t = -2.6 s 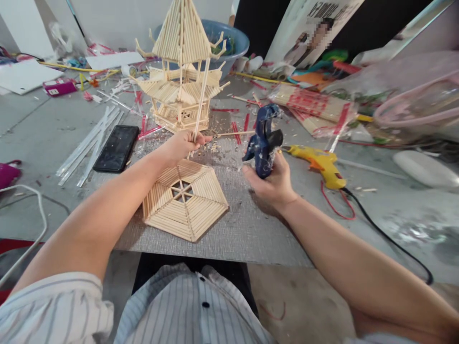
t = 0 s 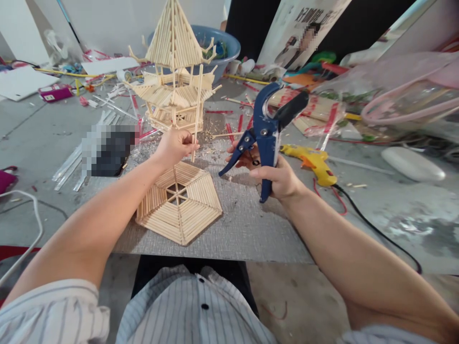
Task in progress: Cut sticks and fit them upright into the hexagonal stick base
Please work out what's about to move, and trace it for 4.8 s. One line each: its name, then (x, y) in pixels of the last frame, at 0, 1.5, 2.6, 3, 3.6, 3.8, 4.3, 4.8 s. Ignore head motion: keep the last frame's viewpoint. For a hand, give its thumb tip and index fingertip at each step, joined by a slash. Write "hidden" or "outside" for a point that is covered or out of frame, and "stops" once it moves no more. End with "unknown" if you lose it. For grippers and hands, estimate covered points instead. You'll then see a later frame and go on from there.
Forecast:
blue ratchet cutter: (265, 134) (251, 146) (224, 161) (225, 161) (225, 161) (225, 159) stops
long wooden stick: (198, 110) (195, 112) (236, 125) (235, 128) (236, 126) stops
left hand: (198, 148)/(190, 151) (198, 149)/(192, 156) (205, 167)/(196, 170) (205, 167)/(197, 170) (207, 166)/(195, 171) (208, 164)/(196, 171) (209, 164)/(202, 170) (210, 164)/(202, 171)
right hand: (247, 172)/(237, 153) (235, 172)/(231, 157) (232, 179)/(228, 155) (232, 179)/(229, 156) (235, 178)/(231, 163) (236, 177)/(234, 167) (239, 173)/(235, 162) (236, 171)/(238, 166)

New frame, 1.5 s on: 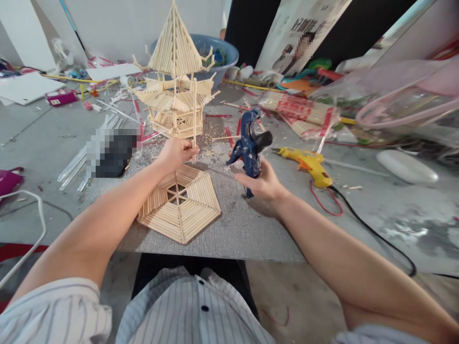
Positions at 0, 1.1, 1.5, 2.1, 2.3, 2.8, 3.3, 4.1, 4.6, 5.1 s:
blue ratchet cutter: (249, 149) (223, 163) (224, 164) (224, 163) (224, 162) (224, 160) stops
long wooden stick: (195, 117) (234, 129) (234, 132) (234, 129) (234, 127) (234, 127) (232, 129) stops
left hand: (198, 152)/(192, 159) (205, 169)/(196, 171) (205, 169)/(197, 171) (206, 168)/(195, 172) (208, 166)/(196, 172) (208, 166)/(201, 172) (210, 166)/(202, 173) (209, 164)/(206, 169) stops
right hand: (234, 174)/(230, 159) (231, 180)/(227, 158) (231, 181)/(228, 159) (233, 180)/(230, 165) (235, 179)/(233, 169) (237, 175)/(234, 164) (235, 173)/(237, 168) stops

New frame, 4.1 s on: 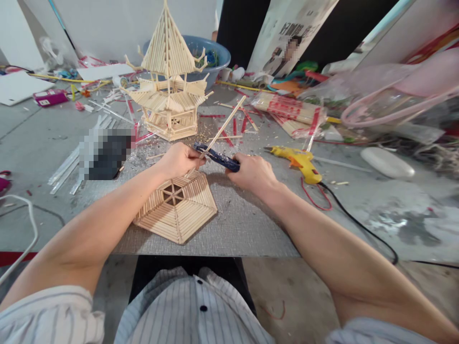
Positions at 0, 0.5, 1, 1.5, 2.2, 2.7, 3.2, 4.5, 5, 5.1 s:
blue ratchet cutter: (218, 158) (218, 157) (218, 157) (217, 157) (221, 157) (221, 157) (225, 154) (227, 155) (264, 123) (257, 119)
long wooden stick: (223, 127) (222, 127) (222, 128) (222, 128) (42, 116) stops
short wooden stick: hidden hidden hidden hidden (195, 156) (196, 154) (181, 150) (166, 145) hidden hidden
left hand: (204, 164)/(201, 169) (204, 163)/(200, 169) (204, 163)/(202, 168) (204, 163)/(198, 171) (200, 162)/(190, 169) (201, 161)/(191, 169) (183, 157)/(178, 162) (161, 148)/(167, 143) (161, 140)/(164, 141) (163, 139)/(166, 138)
right hand: (228, 170)/(230, 167) (228, 170)/(231, 168) (228, 170)/(231, 167) (228, 170)/(230, 168) (229, 169)/(233, 161) (230, 169)/(232, 159) (233, 169)/(233, 149) (234, 168)/(235, 153) (254, 145)/(257, 148) (250, 144)/(252, 145)

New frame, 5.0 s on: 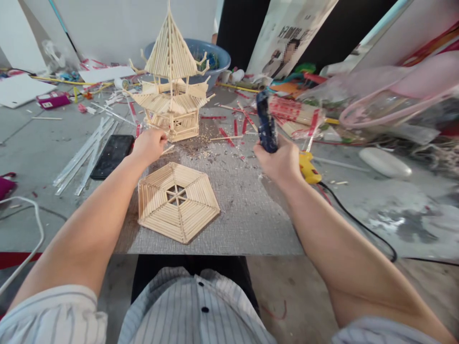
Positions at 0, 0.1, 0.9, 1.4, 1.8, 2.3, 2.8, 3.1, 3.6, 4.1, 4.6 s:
blue ratchet cutter: (266, 124) (259, 121) (234, 124) (235, 124) (236, 124) (239, 128) (240, 127) (242, 135) (232, 174) stops
short wooden stick: hidden hidden hidden hidden (184, 150) (184, 148) (185, 147) (184, 146) (181, 142) (186, 134) (200, 147)
medium-length wooden stick: (226, 138) (226, 138) (226, 138) (221, 141) (220, 144) (218, 148) (220, 148) (222, 149) (222, 145) (220, 143) (220, 148)
left hand: (164, 141)/(167, 143) (166, 140)/(168, 140) (180, 147)/(179, 152) (184, 151)/(183, 154) (185, 153)/(184, 157) (185, 152)/(183, 155) (185, 151)/(183, 155) (182, 150)/(181, 152) (181, 147)/(181, 147) (189, 141)/(192, 146) (204, 153)/(204, 160)
right hand: (256, 146)/(259, 149) (251, 145)/(254, 146) (230, 138)/(229, 134) (233, 140)/(233, 139) (234, 140)/(232, 138) (238, 146)/(234, 146) (241, 147)/(235, 145) (239, 152)/(243, 151) (220, 172)/(234, 162) (231, 148)/(232, 152) (226, 150)/(224, 151)

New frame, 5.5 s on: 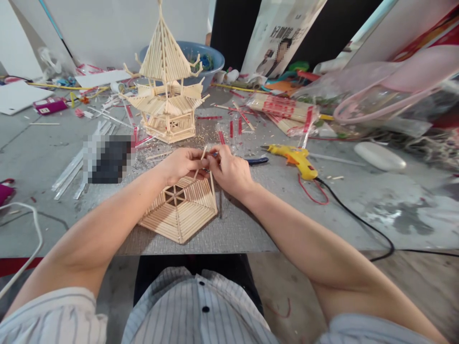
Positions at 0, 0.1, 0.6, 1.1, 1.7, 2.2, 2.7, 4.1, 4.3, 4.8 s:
short wooden stick: (201, 161) (202, 160) (185, 141) (192, 145) (194, 149) (196, 151) (198, 152) (197, 151) (197, 151) (192, 145)
medium-length wooden stick: (213, 185) (214, 185) (203, 159) (201, 141) (197, 145) (197, 143) (198, 143) (197, 143) (197, 142) (193, 136)
left hand: (211, 164)/(213, 164) (213, 166)/(215, 163) (194, 143)/(197, 134) (201, 142)/(202, 141) (203, 142)/(201, 147) (204, 144)/(201, 147) (206, 147)/(204, 147) (205, 147)/(202, 148) (205, 145)/(202, 149) (202, 142)/(200, 145)
right hand: (210, 158)/(209, 153) (209, 157)/(210, 150) (206, 168)/(205, 153) (198, 176)/(200, 169) (197, 177)/(201, 164) (198, 171)/(211, 166) (198, 172)/(212, 167) (203, 170)/(213, 169) (204, 170)/(214, 168) (208, 167)/(216, 163)

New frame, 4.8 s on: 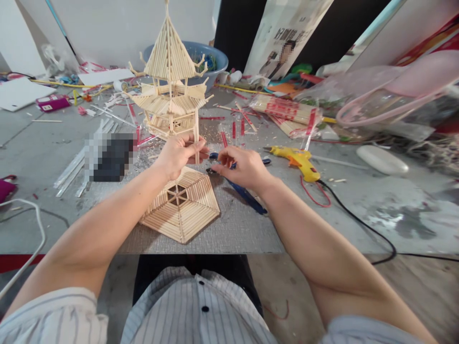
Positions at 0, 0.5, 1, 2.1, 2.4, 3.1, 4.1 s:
blue ratchet cutter: (234, 181) (231, 175) (243, 135) (261, 113) (238, 125) (220, 149) (218, 151)
short wooden stick: (196, 144) (188, 143) (187, 141) (207, 157) (191, 145) (193, 155) (193, 156)
medium-length wooden stick: (197, 136) (190, 133) (188, 134) (212, 149) (196, 138) (201, 146) (201, 146)
left hand: (206, 142)/(203, 145) (197, 140)/(193, 140) (195, 139)/(190, 139) (213, 162)/(211, 161) (197, 149)/(198, 150) (203, 157)/(198, 163) (203, 157)/(198, 162)
right hand: (211, 167)/(218, 163) (231, 189)/(248, 186) (237, 146)/(249, 150) (238, 153)/(230, 139) (234, 153)/(233, 137) (228, 169)/(226, 164) (228, 171)/(228, 168)

